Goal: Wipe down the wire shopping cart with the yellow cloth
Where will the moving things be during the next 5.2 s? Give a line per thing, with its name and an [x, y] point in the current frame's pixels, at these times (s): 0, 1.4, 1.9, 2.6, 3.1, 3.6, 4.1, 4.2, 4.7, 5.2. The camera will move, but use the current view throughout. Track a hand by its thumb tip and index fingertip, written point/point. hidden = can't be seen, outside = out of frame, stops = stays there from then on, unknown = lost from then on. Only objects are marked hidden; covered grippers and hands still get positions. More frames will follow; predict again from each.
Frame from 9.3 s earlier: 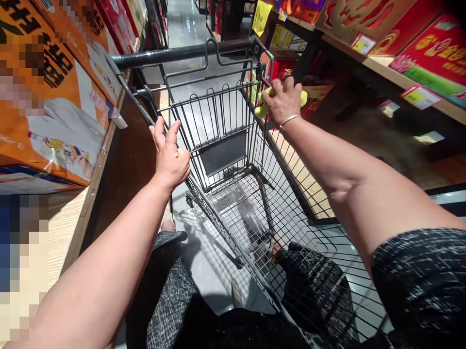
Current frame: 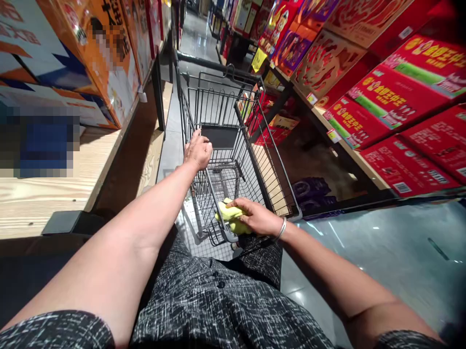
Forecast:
wire shopping cart: [227, 160] [233, 168] [231, 165] [240, 165] stops
yellow cloth: [232, 215] [258, 165] [231, 167] [209, 205] [206, 205] [195, 201] [176, 188] [157, 173] [105, 146] [170, 171]
left hand: [210, 146]/[212, 145] [180, 148]/[177, 133] [167, 156]/[170, 160] [218, 219]/[216, 207] [202, 212]/[199, 207] [196, 204]/[202, 200] [183, 207]/[186, 199] [139, 182]/[149, 181] unknown
right hand: [240, 218]/[226, 210] [270, 176]/[267, 154] [235, 183]/[232, 165] [212, 229]/[212, 206] [225, 201]/[220, 198] [204, 217]/[198, 203] [193, 194]/[182, 181] [182, 179]/[163, 160] [125, 159]/[80, 157] [171, 189]/[150, 190]

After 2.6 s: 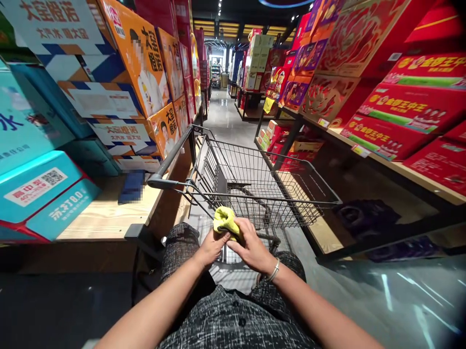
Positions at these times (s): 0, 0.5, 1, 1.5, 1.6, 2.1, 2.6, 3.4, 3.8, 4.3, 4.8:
yellow cloth: [226, 221] [225, 223] [214, 217] [199, 204] [187, 194] [162, 181] [196, 194] [215, 201] [217, 189] [276, 187] [219, 192]
left hand: [232, 232]/[233, 225] [222, 231]/[220, 227] [215, 220]/[220, 217] [203, 217]/[206, 214] [177, 199]/[183, 200] unknown
right hand: [228, 242]/[228, 221] [238, 218]/[234, 215] [222, 231]/[215, 217] [210, 209]/[202, 199] [202, 197]/[191, 185] [171, 188]/[151, 188] [197, 208]/[184, 208] [216, 211]/[205, 211] [223, 200]/[213, 193] [280, 197]/[272, 183] [223, 200]/[214, 188]

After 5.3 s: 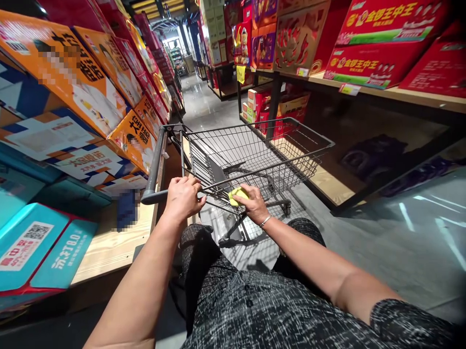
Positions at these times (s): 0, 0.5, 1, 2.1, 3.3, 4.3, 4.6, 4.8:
wire shopping cart: [240, 167] [240, 166] [241, 165] [239, 165] [233, 159] [236, 154] [234, 152] [232, 152]
yellow cloth: [237, 196] [236, 207] [238, 183] [272, 160] [243, 182] [268, 187] [285, 141] [280, 143]
left hand: [205, 194]/[201, 191] [201, 193]/[201, 190] [202, 191]/[201, 189] [226, 195]/[221, 181] [224, 179]/[229, 168] [221, 169]/[226, 160] [221, 164]/[224, 157] [222, 162]/[224, 156]
right hand: [240, 198]/[232, 196] [240, 212]/[233, 211] [245, 186]/[236, 183] [280, 166]/[270, 156] [250, 187]/[241, 184] [273, 190]/[265, 187] [289, 148]/[283, 139] [288, 149]/[281, 138]

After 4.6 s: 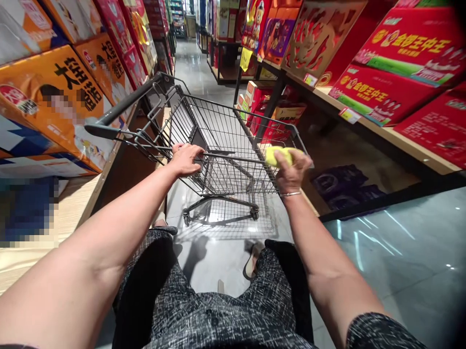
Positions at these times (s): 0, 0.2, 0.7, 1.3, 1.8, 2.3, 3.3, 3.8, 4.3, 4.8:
wire shopping cart: [217, 153] [215, 153] [213, 152] [220, 146] [224, 144] [222, 143] [232, 152] [231, 152] [228, 154] [234, 158]
yellow cloth: [277, 156] [271, 157] [265, 153] [281, 164] [245, 193] [266, 177] [265, 215] [286, 220] [255, 207] [255, 233]
left hand: [197, 165]/[203, 157] [199, 163]/[203, 155] [198, 158]/[202, 153] [239, 167]/[242, 151] [243, 153]/[242, 156] [242, 154]/[240, 159] [244, 167]/[244, 165] [259, 192]/[264, 183] [255, 195]/[258, 190] [251, 184]/[243, 188]
right hand: [279, 165]/[275, 153] [278, 165]/[273, 151] [277, 167]/[268, 151] [289, 175]/[283, 159] [248, 198]/[242, 196] [272, 183]/[264, 176] [268, 220]/[260, 212] [299, 228]/[287, 214] [265, 212]/[253, 201] [265, 239]/[254, 231]

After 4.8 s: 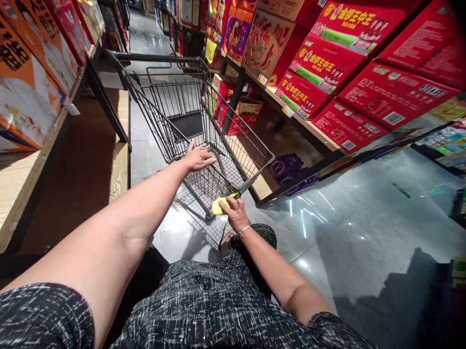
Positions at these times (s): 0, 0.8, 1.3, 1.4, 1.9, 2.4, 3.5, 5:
wire shopping cart: [200, 138] [206, 139] [210, 137] [211, 137] [202, 139] [198, 140] stops
yellow cloth: [221, 205] [198, 183] [237, 179] [223, 179] [181, 190] [183, 200] [189, 186] [194, 180]
left hand: [215, 160]/[209, 165] [189, 175]/[198, 171] [182, 166]/[185, 164] [182, 165]/[186, 162] [177, 157]/[183, 160] [178, 169]/[177, 163] [160, 162]/[159, 157] [176, 161]/[180, 172]
right hand: [229, 208]/[220, 203] [205, 188]/[193, 180] [244, 186]/[235, 176] [232, 184]/[223, 175] [184, 195]/[177, 193] [182, 203]/[178, 203] [194, 186]/[186, 182] [199, 179]/[189, 177]

